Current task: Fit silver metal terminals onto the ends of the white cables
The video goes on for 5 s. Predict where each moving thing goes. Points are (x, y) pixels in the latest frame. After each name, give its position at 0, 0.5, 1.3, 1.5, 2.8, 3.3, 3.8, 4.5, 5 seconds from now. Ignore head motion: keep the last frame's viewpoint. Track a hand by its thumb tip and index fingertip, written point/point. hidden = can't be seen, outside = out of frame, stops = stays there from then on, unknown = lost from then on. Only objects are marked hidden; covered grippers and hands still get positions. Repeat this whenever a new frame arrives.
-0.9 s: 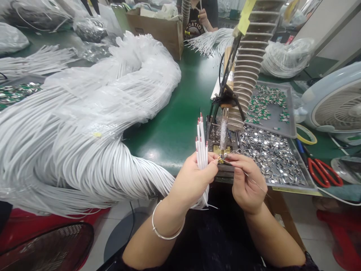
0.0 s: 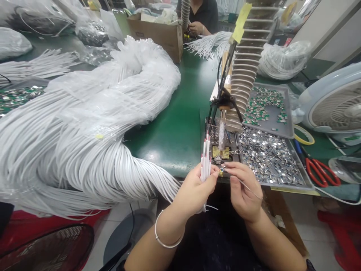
bunch of white cables: (206, 164) (201, 169) (199, 159) (197, 160) (200, 165) (198, 166) (204, 168) stops
thin solder wire: (243, 183) (260, 193) (262, 157) (260, 158) (262, 158) (267, 167) (247, 185) (242, 184) (243, 180)
silver metal terminal: (223, 169) (241, 182) hidden hidden hidden hidden hidden hidden hidden
left hand: (218, 171)/(217, 174) (216, 172)/(216, 181) (213, 162)/(209, 163) (214, 163)/(209, 164) (216, 167)/(211, 168) (214, 167)/(210, 171) (216, 171)/(213, 177) (219, 172)/(216, 176) (220, 172)/(219, 175)
right hand: (233, 177)/(226, 171) (249, 188)/(243, 182) (251, 150)/(247, 150) (251, 150)/(247, 151) (249, 150)/(245, 149) (252, 160)/(248, 160) (231, 178)/(228, 179) (224, 173)/(222, 177) (227, 173)/(225, 176)

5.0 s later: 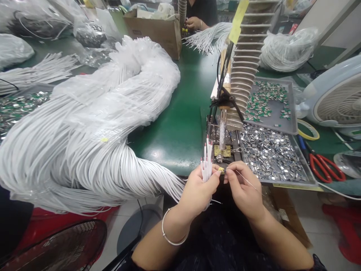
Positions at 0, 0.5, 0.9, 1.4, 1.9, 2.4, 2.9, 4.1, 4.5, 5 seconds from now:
bunch of white cables: (206, 167) (207, 167) (206, 164) (205, 161) (204, 158) (202, 158) (203, 159) (203, 156) (202, 155) (204, 158)
silver metal terminal: (224, 171) (226, 171) (226, 167) (225, 163) (224, 159) (224, 158) (223, 160) (223, 157) (223, 155) (223, 159)
left hand: (221, 171)/(220, 173) (222, 172)/(221, 175) (221, 168)/(221, 170) (222, 164)/(220, 166) (220, 162)/(219, 163) (219, 161)/(218, 162) (220, 164)/(218, 164) (222, 161)/(217, 161) (222, 159)/(218, 160) (220, 163)/(218, 163)
right hand: (228, 172)/(226, 174) (231, 171)/(226, 168) (245, 176)/(245, 165) (235, 174)/(230, 171) (235, 171)/(229, 167) (233, 170)/(228, 166) (234, 173)/(229, 166) (233, 169)/(227, 164) (232, 168)/(226, 163) (235, 170)/(228, 164)

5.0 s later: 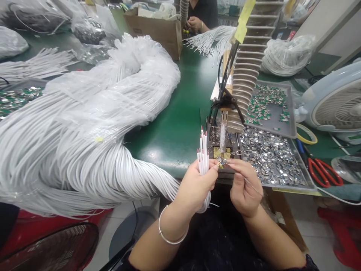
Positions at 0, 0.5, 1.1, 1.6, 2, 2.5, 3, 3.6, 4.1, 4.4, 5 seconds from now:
bunch of white cables: (203, 160) (203, 160) (202, 159) (203, 161) (204, 168) (200, 167) (199, 168) (201, 169) (203, 170) (204, 172) (205, 173)
thin solder wire: (244, 177) (242, 177) (242, 176) (242, 178) (246, 185) (265, 173) (267, 154) (266, 157) (247, 185) (244, 183) (244, 186)
silver metal terminal: (223, 162) (223, 162) (224, 162) (224, 163) (225, 171) hidden hidden hidden hidden hidden hidden
left hand: (220, 166)/(217, 166) (220, 165)/(217, 168) (221, 163)/(216, 169) (220, 165)/(217, 172) (218, 168)/(218, 174) (211, 167)/(214, 171) (216, 169)/(211, 173) (217, 170)/(213, 173) (218, 172)/(215, 178) (220, 176)/(216, 182) (220, 176)/(216, 180)
right hand: (235, 174)/(229, 167) (234, 173)/(229, 170) (232, 172)/(228, 167) (233, 175)/(228, 171) (235, 178)/(228, 175) (256, 170)/(250, 162) (252, 152)/(250, 149) (251, 154)/(250, 155) (231, 177)/(229, 179) (228, 175)/(225, 177) (227, 178)/(225, 182)

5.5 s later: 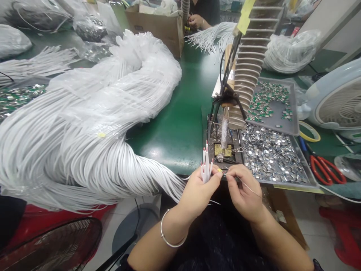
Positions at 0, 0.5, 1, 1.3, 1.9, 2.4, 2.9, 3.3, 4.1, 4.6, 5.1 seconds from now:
bunch of white cables: (206, 169) (208, 171) (205, 168) (205, 163) (205, 160) (203, 156) stops
thin solder wire: (245, 185) (247, 178) (251, 181) (250, 179) (247, 175) (247, 171) (245, 170) (245, 171) stops
silver metal terminal: (225, 173) (227, 173) (226, 170) (226, 165) (225, 161) (225, 156) stops
left hand: (222, 173)/(218, 178) (226, 175)/(221, 184) (221, 171)/(220, 176) (220, 166)/(220, 169) (222, 164)/(220, 170) (219, 159)/(216, 167) (219, 158)/(217, 163) stops
right hand: (229, 176)/(226, 181) (231, 173)/(227, 173) (245, 177)/(241, 161) (243, 177)/(238, 172) (240, 174)/(235, 170) (239, 169)/(233, 166) (237, 168)/(231, 165) (236, 169)/(230, 165) stops

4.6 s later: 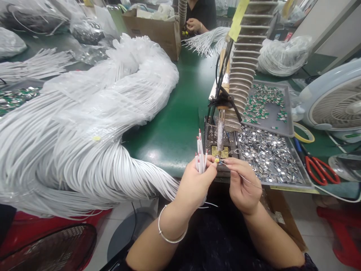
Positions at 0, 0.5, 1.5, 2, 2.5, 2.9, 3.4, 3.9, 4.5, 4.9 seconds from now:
bunch of white cables: (201, 160) (201, 159) (202, 164) (190, 168) (198, 171) (202, 170) (203, 170) (204, 170) (205, 171) (206, 173)
thin solder wire: (241, 176) (241, 175) (242, 181) (259, 197) (266, 154) (263, 155) (264, 170) (246, 182) stops
silver metal terminal: (222, 160) (222, 159) (221, 165) (234, 179) (237, 180) (237, 180) hidden hidden hidden hidden
left hand: (217, 163)/(215, 167) (217, 162)/(216, 165) (218, 166)/(216, 169) (205, 166)/(210, 173) (213, 172)/(209, 174) (217, 170)/(213, 175) (216, 169)/(219, 176) (221, 174)/(216, 178) (221, 176)/(217, 182) (222, 178)/(218, 186)
right hand: (232, 172)/(226, 168) (230, 170)/(225, 166) (231, 175)/(224, 171) (244, 188)/(239, 182) (252, 152)/(251, 150) (250, 152)/(248, 151) (247, 164)/(244, 164) (229, 176)/(226, 177) stops

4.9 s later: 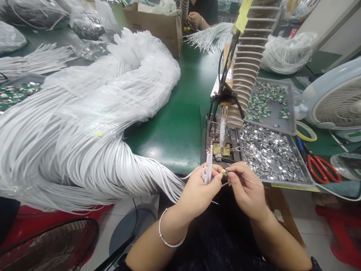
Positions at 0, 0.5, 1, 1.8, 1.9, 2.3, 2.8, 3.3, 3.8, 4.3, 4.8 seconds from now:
bunch of white cables: (208, 169) (206, 166) (206, 161) (204, 156) (204, 156) (203, 157) (204, 156) (204, 157) (203, 156) (205, 155) (204, 153)
thin solder wire: (246, 178) (254, 179) (244, 176) (243, 171) (243, 172) (243, 174) (244, 171) (245, 175) (244, 170) stops
silver metal terminal: (227, 172) (225, 168) (225, 161) (224, 156) (224, 156) (223, 157) (224, 157) (224, 158) (223, 158) (223, 156) (223, 153)
left hand: (223, 175)/(220, 182) (221, 170)/(218, 175) (220, 164)/(218, 166) (217, 160)/(216, 165) (216, 160)/(215, 166) (217, 161)/(214, 167) (217, 160)/(213, 166) (218, 160)/(214, 167) (217, 161)/(212, 168) (219, 159)/(217, 161) (218, 157)/(216, 161)
right hand: (231, 174)/(225, 173) (246, 177)/(243, 167) (236, 173)/(230, 169) (233, 168)/(228, 164) (232, 167)/(227, 163) (232, 169)/(226, 164) (234, 169)/(230, 164) (235, 171)/(230, 166) (235, 169)/(231, 165) (232, 167)/(227, 165) (231, 165)/(226, 161)

